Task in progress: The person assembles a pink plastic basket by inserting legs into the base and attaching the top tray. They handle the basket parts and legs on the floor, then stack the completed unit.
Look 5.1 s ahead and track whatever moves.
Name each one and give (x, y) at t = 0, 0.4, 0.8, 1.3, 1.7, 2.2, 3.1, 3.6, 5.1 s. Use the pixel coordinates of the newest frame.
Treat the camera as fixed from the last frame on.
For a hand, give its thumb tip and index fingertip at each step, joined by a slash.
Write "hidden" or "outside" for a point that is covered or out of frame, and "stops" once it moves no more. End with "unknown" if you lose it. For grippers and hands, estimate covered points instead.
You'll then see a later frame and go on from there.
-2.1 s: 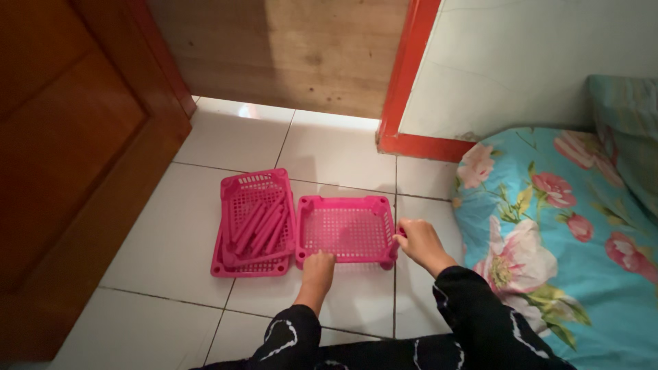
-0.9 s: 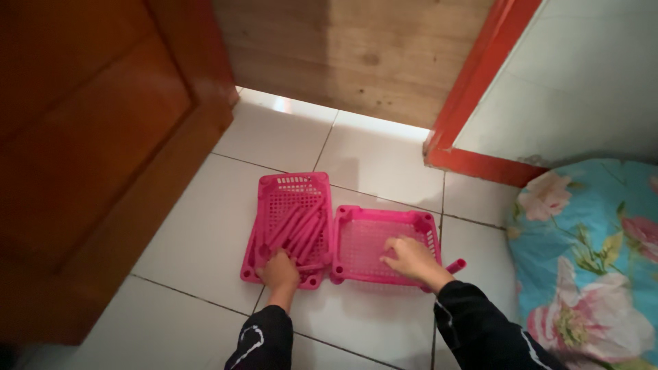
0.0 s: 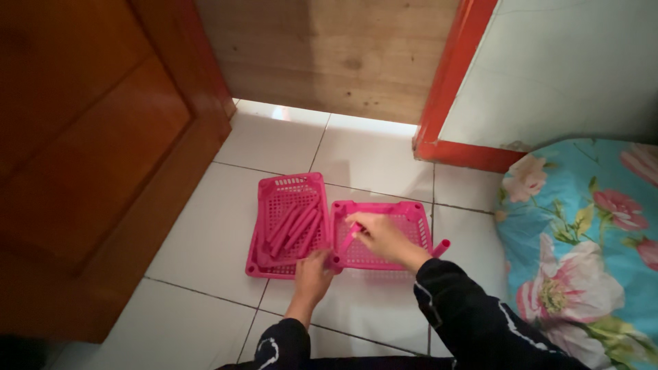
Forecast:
pink plastic tube leg: hidden hidden hidden hidden hidden (289, 228) (423, 167) (448, 202) (428, 199)
left hand: (333, 269)/(331, 251) (333, 265)/(333, 253) (336, 262)/(334, 252) (336, 262)/(335, 254) (336, 262)/(336, 253) (302, 245)/(294, 242) (366, 246)/(359, 223) (353, 242)/(350, 239) (348, 242)/(347, 242)
right hand: (354, 233)/(347, 220) (344, 243)/(344, 232) (343, 246)/(341, 238) (339, 247)/(344, 239) (335, 244)/(342, 236) (336, 241)/(343, 233) (419, 176)/(419, 175) (450, 201)/(451, 197) (432, 190)/(431, 190)

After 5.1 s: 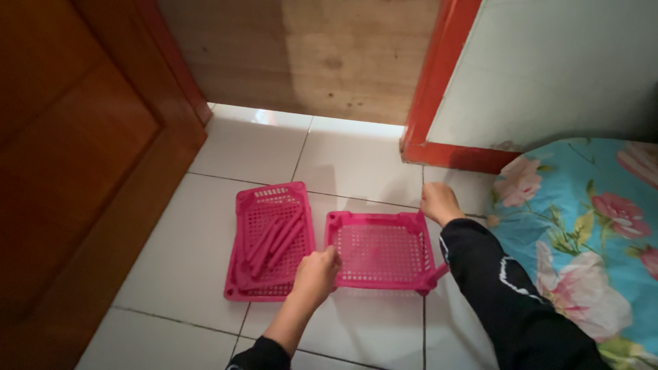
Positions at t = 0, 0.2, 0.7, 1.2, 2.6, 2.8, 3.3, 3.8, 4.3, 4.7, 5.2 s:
pink plastic tube leg: hidden hidden (264, 244) (258, 248) (351, 208) (349, 205) (339, 207) stops
left hand: (338, 263)/(336, 263) (340, 265)/(338, 259) (265, 263)/(254, 250) (266, 270)/(251, 261) (336, 265)/(336, 253) (336, 264)/(336, 253) (335, 262)/(336, 251) (332, 264)/(328, 245) (256, 266)/(242, 261) (247, 273)/(232, 267) (231, 265)/(227, 269)
right hand: (425, 198)/(425, 198) (419, 204)/(430, 179) (371, 222)/(372, 202) (376, 224)/(376, 210) (355, 211)/(346, 204) (356, 209)/(345, 202) (341, 200)/(338, 200) (338, 199)/(337, 193) (276, 240)/(275, 234) (299, 313)/(291, 284) (300, 295)/(301, 280)

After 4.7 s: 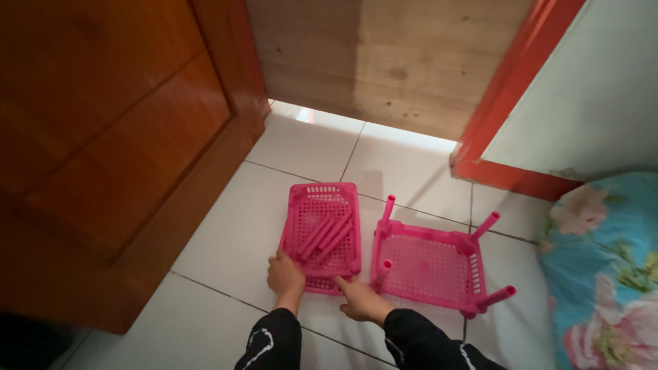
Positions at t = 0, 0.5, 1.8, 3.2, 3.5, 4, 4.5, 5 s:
pink perforated basket tray: (322, 285) (323, 273) (343, 176) (556, 275) (547, 278) (528, 268) stops
pink perforated basket tray: (323, 229) (314, 227) (301, 251) (320, 256) stops
left hand: (295, 263)/(282, 255) (279, 253)/(274, 257) (275, 290)/(270, 291) (383, 205)/(367, 187) (383, 203)/(369, 186) (380, 220)/(353, 201) (380, 231)/(378, 228) (390, 255)/(385, 247)
right hand: (343, 308)/(337, 279) (343, 292)/(345, 278) (348, 228)/(361, 214) (649, 201)/(600, 207) (607, 210)/(566, 214) (539, 238)/(514, 242) (536, 242)/(524, 252) (538, 268)/(532, 261)

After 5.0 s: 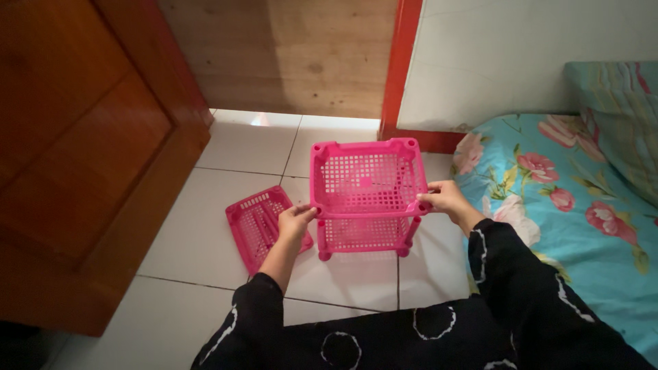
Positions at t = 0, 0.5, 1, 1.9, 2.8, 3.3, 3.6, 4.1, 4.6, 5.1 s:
pink basket tray with feet: (365, 234) (365, 234) (365, 234) (365, 234) (365, 234) (365, 234) (365, 234) (365, 234) (355, 228) (344, 226)
pink perforated basket tray: (367, 180) (370, 187) (370, 189) (367, 194) (359, 182) (355, 182) stops
pink plastic tube leg: (412, 230) (412, 230) (412, 230) (412, 230) (402, 223) (400, 224) (401, 225) (398, 225) (399, 224) (355, 237)
pink plastic tube leg: (322, 235) (322, 235) (322, 235) (322, 235) (318, 226) (316, 229) (317, 229) (316, 229) (316, 229) (306, 208)
left hand: (314, 210)/(311, 207) (319, 216)/(313, 215) (318, 219)/(314, 216) (316, 216)/(324, 221) (308, 202)/(322, 204) (305, 204)/(317, 218) (307, 202)/(317, 218) (305, 201)/(318, 205) (305, 203)/(321, 206) (343, 208)/(326, 216)
right hand: (418, 196)/(417, 193) (422, 199)/(421, 197) (419, 200)/(419, 198) (420, 204)/(411, 220) (409, 193)/(399, 210) (409, 195)/(395, 211) (410, 195)/(395, 215) (408, 195)/(393, 215) (404, 198)/(391, 213) (385, 207)/(376, 212)

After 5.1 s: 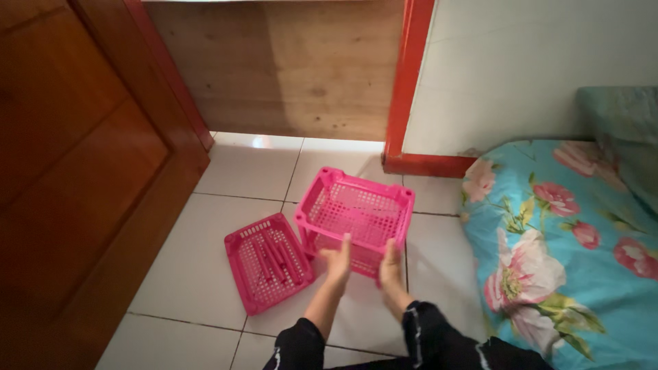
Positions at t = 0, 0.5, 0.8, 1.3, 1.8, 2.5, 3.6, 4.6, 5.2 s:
pink basket tray with feet: (347, 257) (347, 281) (345, 280) (328, 276) (332, 273) (349, 259) (349, 258) (338, 267) (338, 267)
pink perforated basket tray: (356, 212) (351, 225) (350, 224) (340, 224) (354, 224) (345, 213) (346, 211) (347, 219) (347, 219)
pink perforated basket tray: (268, 263) (268, 263) (268, 263) (268, 263) (268, 263) (268, 263) (268, 263) (268, 263) (249, 269)
pink plastic tube leg: (358, 269) (316, 281) hidden hidden hidden hidden hidden hidden hidden
pink plastic tube leg: hidden (380, 282) (380, 283) (367, 280) (370, 280) (307, 264) stops
pink plastic tube leg: hidden hidden hidden hidden hidden (393, 239) (391, 250) (394, 261) (394, 261)
left hand: (346, 238)/(328, 247) (311, 241)/(301, 221) (295, 257)/(295, 267) (357, 256)/(371, 267) (364, 258)/(375, 272) (293, 231)/(296, 242) (292, 228)/(299, 234) (271, 273)/(265, 270) (268, 284)/(262, 273)
right hand: (392, 241)/(381, 244) (416, 251)/(414, 259) (396, 246)/(378, 251) (370, 251)/(366, 254) (376, 253)/(371, 256) (414, 215)/(406, 218) (392, 211)/(393, 225) (390, 216)/(394, 231) (395, 222)/(399, 235)

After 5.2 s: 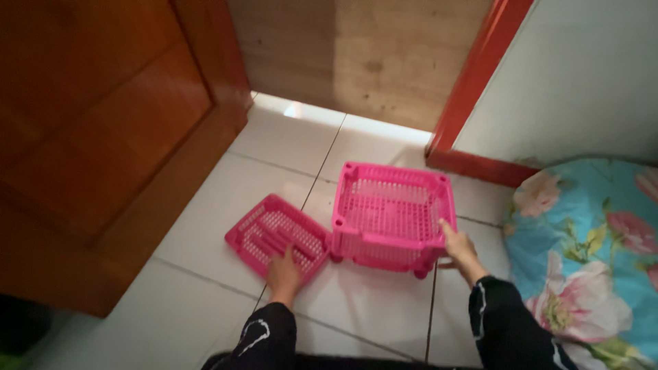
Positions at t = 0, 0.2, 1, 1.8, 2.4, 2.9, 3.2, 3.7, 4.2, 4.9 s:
pink plastic tube leg: hidden (271, 246) (319, 205) (354, 204) (342, 204) stops
pink plastic tube leg: hidden hidden hidden (272, 261) (272, 261) (272, 261) (272, 261) (263, 241) (255, 224) (497, 208)
left hand: (294, 259)/(289, 247) (288, 260)/(281, 256) (320, 208)/(313, 200) (347, 236)/(337, 213) (345, 233)/(336, 215) (346, 233)/(338, 216) (345, 232)/(336, 215) (287, 247)/(279, 231) (258, 234)/(249, 231) (482, 209)/(476, 177)
right hand: (441, 220)/(440, 235) (441, 219)/(440, 235) (414, 213)/(431, 184) (349, 210)/(354, 207) (339, 211)/(349, 208) (339, 216)/(347, 211) (337, 216)/(346, 210) (334, 221)/(349, 208) (360, 234)/(364, 197) (453, 202)/(456, 180)

